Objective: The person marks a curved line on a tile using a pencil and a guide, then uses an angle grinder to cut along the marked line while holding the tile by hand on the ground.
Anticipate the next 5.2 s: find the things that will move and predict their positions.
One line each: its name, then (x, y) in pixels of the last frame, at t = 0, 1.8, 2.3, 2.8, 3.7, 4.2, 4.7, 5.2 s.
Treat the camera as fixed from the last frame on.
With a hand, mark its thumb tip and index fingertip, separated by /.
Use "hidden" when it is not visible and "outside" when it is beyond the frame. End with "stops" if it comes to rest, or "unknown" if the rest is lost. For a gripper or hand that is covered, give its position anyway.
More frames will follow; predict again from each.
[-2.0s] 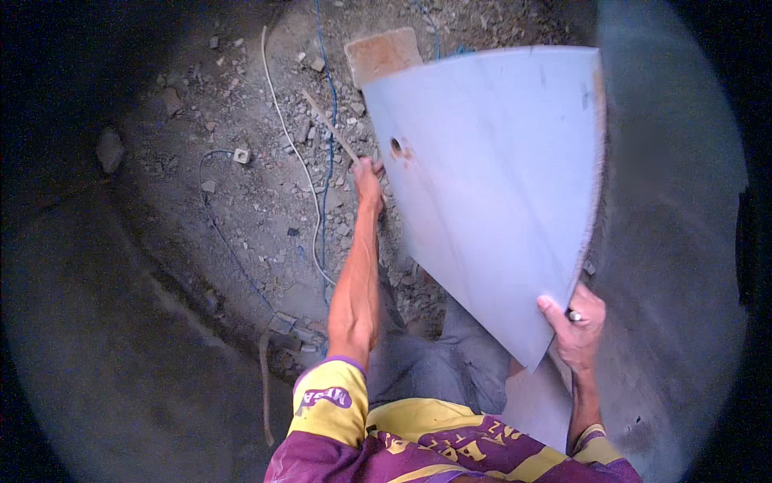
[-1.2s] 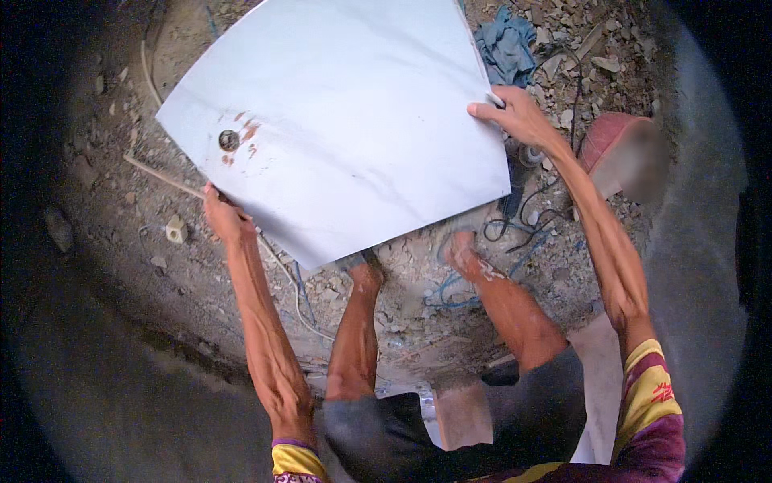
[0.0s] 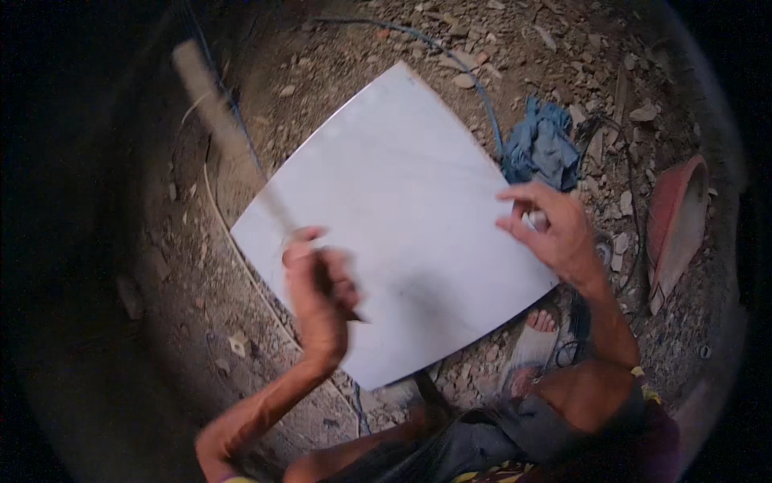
thin wooden guide strip: (259, 175) (486, 218) (475, 212) (460, 205) (472, 168) (480, 181) (497, 210) (501, 210)
black and white marking pen: (536, 219) (566, 317) (567, 317) (565, 317) (568, 320) (569, 326) (565, 317) (566, 313)
right hand: (502, 230)/(507, 197) (548, 311)/(555, 297) (546, 309)/(554, 297) (546, 312)/(553, 302) (552, 318)/(558, 307) (550, 320)/(558, 309) (543, 309)/(552, 296) (545, 304)/(554, 292)

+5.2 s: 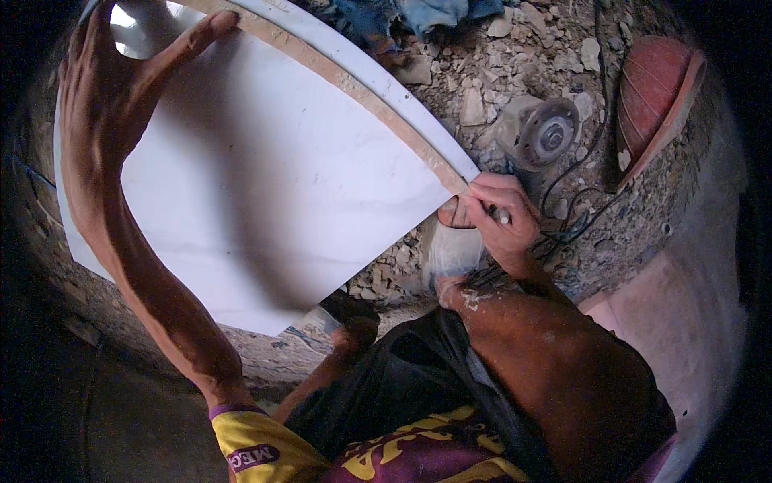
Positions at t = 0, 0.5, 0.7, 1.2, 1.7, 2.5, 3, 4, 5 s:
thin wooden guide strip: (335, 76) (346, 82) (349, 85) (330, 66) (279, 33) (259, 24) (299, 40) (341, 65) outside
black and white marking pen: (498, 215) (515, 220) (580, 207) (558, 179) hidden hidden outside (532, 228) (536, 217)
right hand: (464, 197)/(475, 185) (485, 207)/(496, 196) (588, 193)/(560, 198) (654, 104)/(558, 125) unknown

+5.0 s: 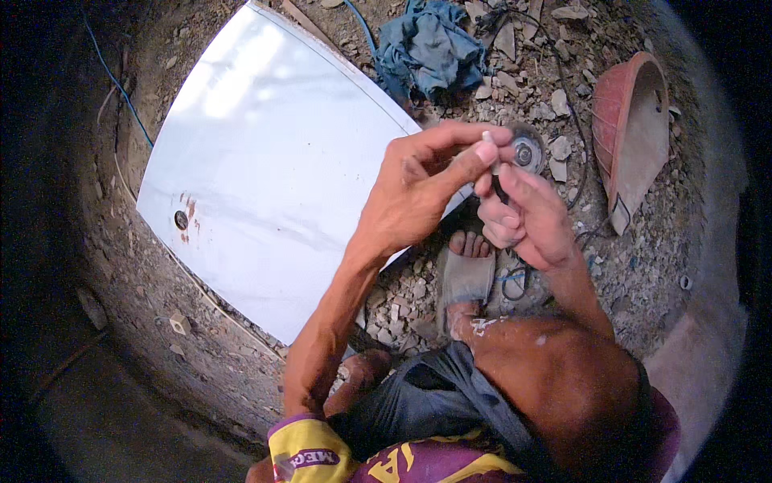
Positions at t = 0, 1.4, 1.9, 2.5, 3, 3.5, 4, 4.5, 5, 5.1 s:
black and white marking pen: (495, 169) (467, 170) hidden hidden hidden hidden hidden hidden hidden hidden
blue and grey angle grinder: (526, 163) (526, 163) (526, 163) (526, 163) (526, 163) (526, 163) (520, 182) (693, 211) (585, 126) (537, 110)
crumpled blue cloth: (428, 51) (428, 51) (428, 51) (428, 51) (428, 51) (428, 51) (445, 41) (587, 108) (567, 131) (562, 136)
left hand: (493, 148)/(499, 142) (433, 154)/(429, 148) (130, 199)/(133, 186) (176, 254)/(190, 248) (183, 254)/(197, 241) (177, 254)/(190, 245) (439, 75)/(420, 44) (600, 143)/(587, 135) (538, 87)/(582, 121) (493, 75)/(562, 107)
right hand: (510, 164)/(478, 188) (497, 191)/(488, 181) (712, 237)/(695, 183) (692, 189)/(602, 72) (369, 39)/(377, 73) (432, 83)/(443, 57) (504, 216)/(536, 193) (669, 251)/(656, 198) (619, 185)/(551, 204) (609, 184)/(541, 224)

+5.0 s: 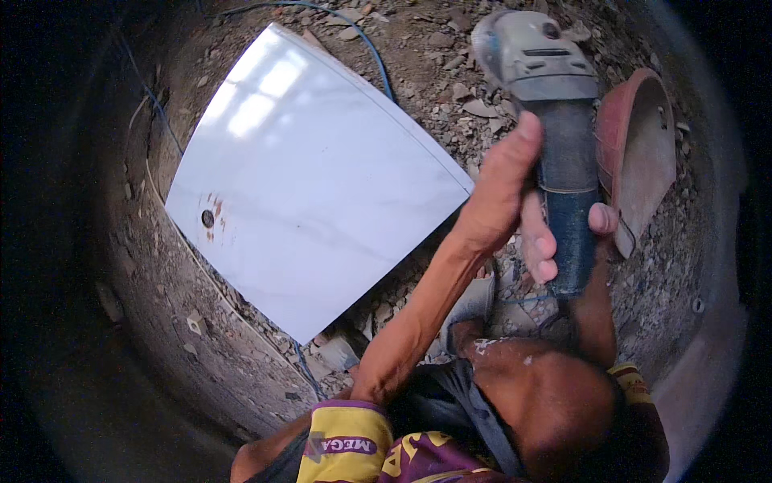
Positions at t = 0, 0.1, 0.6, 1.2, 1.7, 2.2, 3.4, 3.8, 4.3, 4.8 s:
blue and grey angle grinder: (562, 151) (507, 141) (393, 119) (332, 99) (367, 87) (481, 104) (484, 87) stops
black power cord with plug: (557, 198) (557, 198) (557, 198) (557, 198) (557, 198) (557, 198) (557, 198) (593, 199) hidden hidden
left hand: (516, 118)/(568, 146) (474, 111)/(545, 134) (367, 123)/(444, 112) (298, 120)/(382, 94) (310, 97)/(378, 90) (175, 162)/(185, 142) (307, 185)/(330, 176) (415, 239)/(425, 226) (629, 433)/(644, 397) unknown
right hand: (595, 205)/(531, 225) (580, 204)/(517, 243) (512, 168)/(415, 183) (401, 165)/(344, 157) (380, 146)/(377, 151) (467, 107)/(494, 81) (558, 310)/(566, 302) (597, 309)/(606, 304) unknown

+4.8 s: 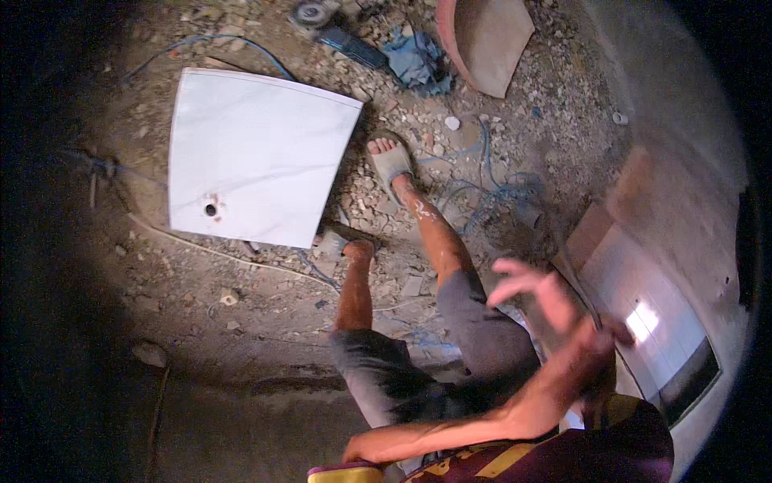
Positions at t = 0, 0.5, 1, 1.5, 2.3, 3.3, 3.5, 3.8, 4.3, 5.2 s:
cream socket box on a blue wire: (229, 296) (229, 296) (229, 296) (229, 296) (229, 296) (229, 296) (229, 296) (229, 296) (229, 296) (292, 342)
black power cord with plug: (579, 290) outside (603, 411) (666, 336) (557, 343) (512, 300) (504, 315) (437, 351) (385, 284) (330, 307)
left hand: (602, 347)/(610, 334) (491, 333)/(495, 321) (546, 269)/(535, 232) (603, 333)/(598, 310) (598, 347)/(599, 334) (552, 371)/(554, 358) (528, 366)/(525, 352) (413, 391)/(403, 371) (294, 327)/(304, 315) (282, 336)/(288, 321)
right hand: (561, 254)/(538, 253) (574, 467)/(586, 457) (606, 361)/(598, 353) (588, 170)/(574, 182) (462, 291)/(455, 265) (394, 354)/(392, 335) (393, 377)/(388, 364) (414, 396)/(404, 375) (373, 318)/(376, 308) (308, 345)/(317, 336)

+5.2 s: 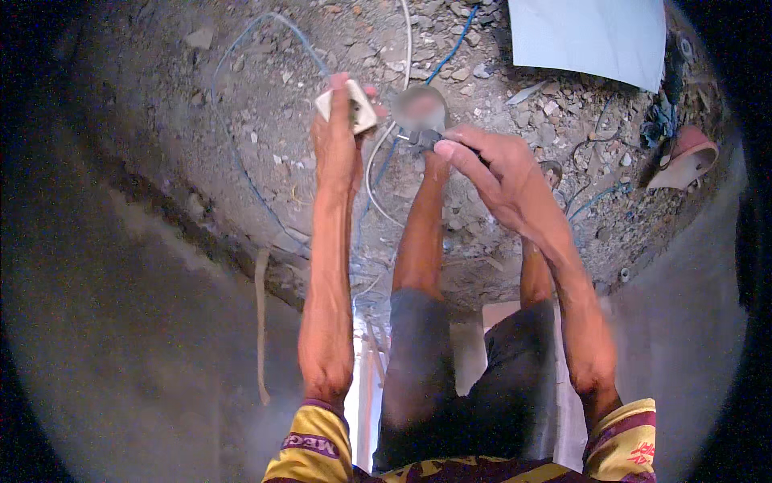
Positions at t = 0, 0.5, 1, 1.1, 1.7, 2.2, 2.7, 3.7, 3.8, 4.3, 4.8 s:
blue and grey angle grinder: (675, 72) (675, 72) (675, 72) (675, 72) (675, 72) (675, 72) (696, 75) (681, 55) hidden hidden (711, 114)
cream socket box on a blue wire: (347, 109) (354, 172) (340, 191) (340, 189) (305, 112) (398, 6) stops
black power cord with plug: (428, 139) (416, 161) (404, 169) (406, 175) (462, 94) (637, 44) stops
left hand: (334, 82)/(357, 80) (315, 162)/(351, 126) (333, 190)/(338, 146) (381, 178)/(348, 144) (288, 106)/(267, 114) (295, 48)/(264, 69) outside (670, 34)/(673, 52) (671, 65)/(664, 72) unknown
right hand: (446, 147)/(454, 152) (409, 179)/(428, 198) (394, 189)/(411, 205) (390, 192)/(401, 205) (533, 106)/(526, 94) (668, 70)/(684, 75) (692, 86)/(694, 86) (702, 94)/(682, 58) unknown

